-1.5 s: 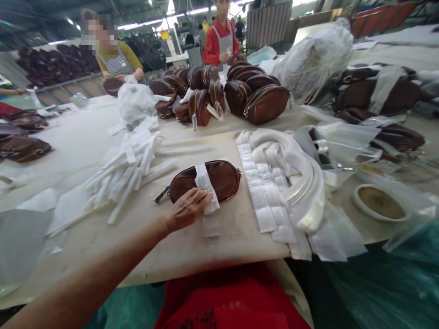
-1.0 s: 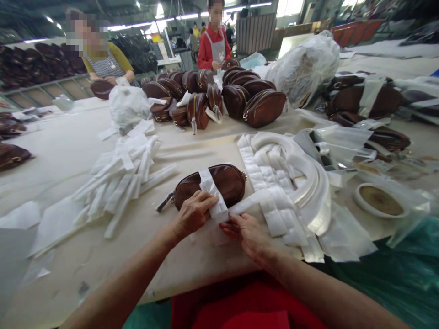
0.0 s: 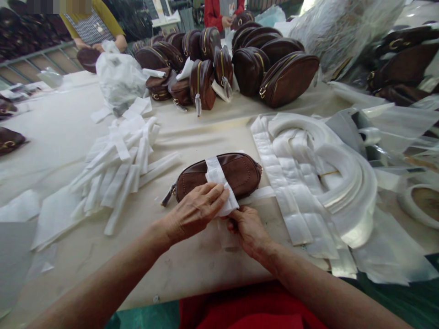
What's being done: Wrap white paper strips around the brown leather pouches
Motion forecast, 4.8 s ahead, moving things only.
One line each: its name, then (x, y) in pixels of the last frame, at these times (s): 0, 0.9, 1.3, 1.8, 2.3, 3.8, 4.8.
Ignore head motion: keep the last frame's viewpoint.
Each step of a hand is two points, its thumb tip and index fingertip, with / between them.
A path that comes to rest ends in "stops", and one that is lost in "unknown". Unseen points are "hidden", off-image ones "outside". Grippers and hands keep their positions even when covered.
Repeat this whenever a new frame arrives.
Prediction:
wide white paper strip: (232, 203) (228, 206) (226, 209) stops
white wrapping paper band: (221, 187) (220, 189) (220, 190) (222, 203) (224, 201) (226, 220) (226, 221)
left hand: (214, 203)/(230, 194) (219, 206)/(228, 195) (218, 207)/(227, 197) (218, 212)/(226, 202) (222, 213)/(227, 205) (224, 220)/(229, 212) (224, 212)/(227, 211)
right hand: (224, 212)/(228, 215) (232, 216)/(235, 223) (238, 230)/(226, 227) (246, 233)/(229, 239) (250, 228)/(230, 223) (247, 269)/(234, 264) (247, 265)/(232, 265)

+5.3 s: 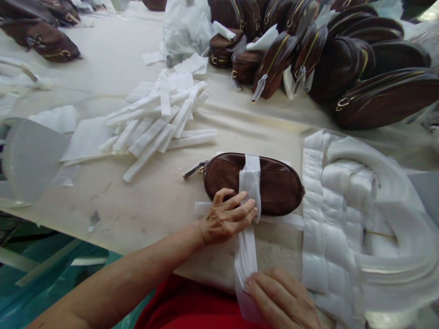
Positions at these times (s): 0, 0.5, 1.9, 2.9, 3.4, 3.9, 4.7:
brown leather pouch: (252, 185) (252, 185) (247, 184) (243, 182) (247, 184) stops
white wrapping paper band: (248, 228) (256, 218) (251, 173) (254, 179) (258, 180) (251, 175) (249, 171)
left hand: (249, 216)/(257, 213) (245, 216)/(255, 211) (250, 195)/(255, 186) (249, 197)/(257, 186) (254, 198)/(259, 186) (252, 195)/(256, 185) (252, 194)/(257, 185)
right hand: (264, 303)/(243, 288) (299, 243)/(272, 232) (261, 158)/(261, 161) outside outside (396, 250)/(373, 240) (253, 150)/(251, 145)

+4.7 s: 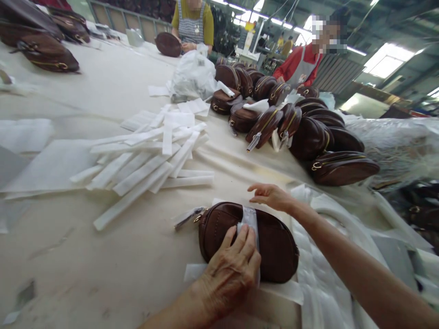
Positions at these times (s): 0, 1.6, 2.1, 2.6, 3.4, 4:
brown leather pouch: (343, 169) (343, 169) (339, 168) (342, 167) (273, 313) (257, 284)
left hand: (255, 260)/(257, 246) (278, 273)/(278, 268) unknown
right hand: (251, 201)/(247, 193) outside (369, 168)/(360, 155) (376, 170)/(367, 173) outside (296, 324)/(305, 276)

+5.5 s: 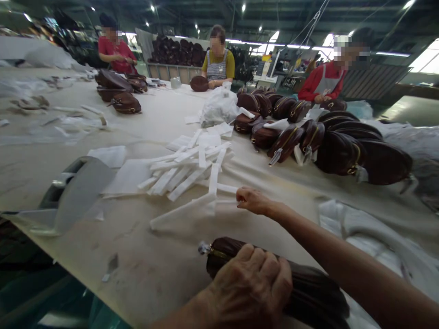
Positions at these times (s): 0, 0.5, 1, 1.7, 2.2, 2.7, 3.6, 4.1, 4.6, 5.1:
brown leather pouch: (281, 283) (290, 308) (298, 323) (272, 304) (280, 296) (294, 299) (301, 301) (293, 291) (294, 296) (295, 302)
narrow white paper strip: (226, 208) (277, 253) (290, 275) (279, 263) (278, 266) (285, 267) (287, 269) (285, 267) (282, 269) (280, 271)
narrow white paper strip: (182, 211) (204, 229) stops
left hand: (287, 291)/(288, 264) (286, 305)/(291, 291) (281, 300)/(300, 289) (280, 293)/(286, 267) (285, 295)/(293, 268) (288, 286)/(295, 261) (289, 286)/(302, 263) (280, 280)/(300, 265) unknown
right hand: (240, 206)/(238, 204) (345, 305)/(339, 300) (348, 306)/(333, 308) (252, 231)/(250, 235) (342, 296)/(333, 288) (344, 303)/(327, 294) (343, 265)/(342, 270) outside unknown

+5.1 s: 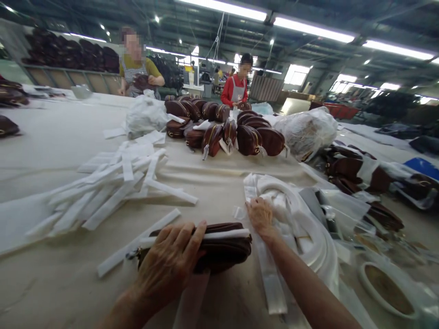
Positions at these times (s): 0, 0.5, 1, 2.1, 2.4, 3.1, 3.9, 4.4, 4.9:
brown leather pouch: (198, 249) (192, 249) (193, 250) (190, 250) (190, 253) (193, 252) (199, 250) (202, 254) (215, 255)
white wrapping paper band: (264, 251) (260, 243) (255, 241) (199, 211) (180, 237) (192, 221) (203, 223) hidden hidden
left hand: (200, 245)/(205, 224) (201, 243)/(205, 222) (202, 246)/(205, 224) (200, 244)/(192, 214) (198, 244)/(197, 220) (200, 247)/(204, 228) (201, 240)/(199, 234) (195, 216)/(196, 207) (218, 222)/(215, 217)
right hand: (248, 202)/(248, 206) (241, 200)/(246, 198) (234, 205)/(239, 202) (203, 219)/(198, 230) (197, 229)/(187, 241) (200, 221)/(196, 227) (204, 228)/(201, 230) unknown

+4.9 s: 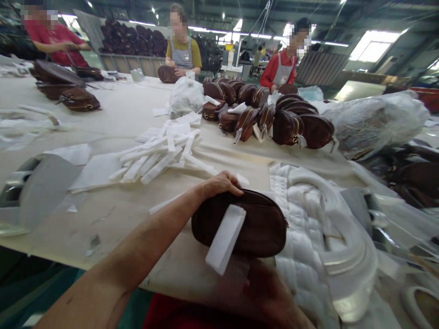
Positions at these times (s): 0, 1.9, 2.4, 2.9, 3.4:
brown leather pouch: (239, 224) (235, 222) (234, 222) (235, 219) (230, 216)
white wrapping paper band: hidden (233, 195) (243, 204) (235, 219) (233, 219)
left hand: (247, 197)/(243, 193) (238, 192)/(234, 192) (226, 198)/(234, 194) (224, 196)/(232, 192) (219, 232)/(234, 214)
right hand: (243, 264)/(239, 259) (235, 205)/(232, 206) (244, 219)/(230, 215) (243, 228)/(227, 218) (251, 239)/(229, 222)

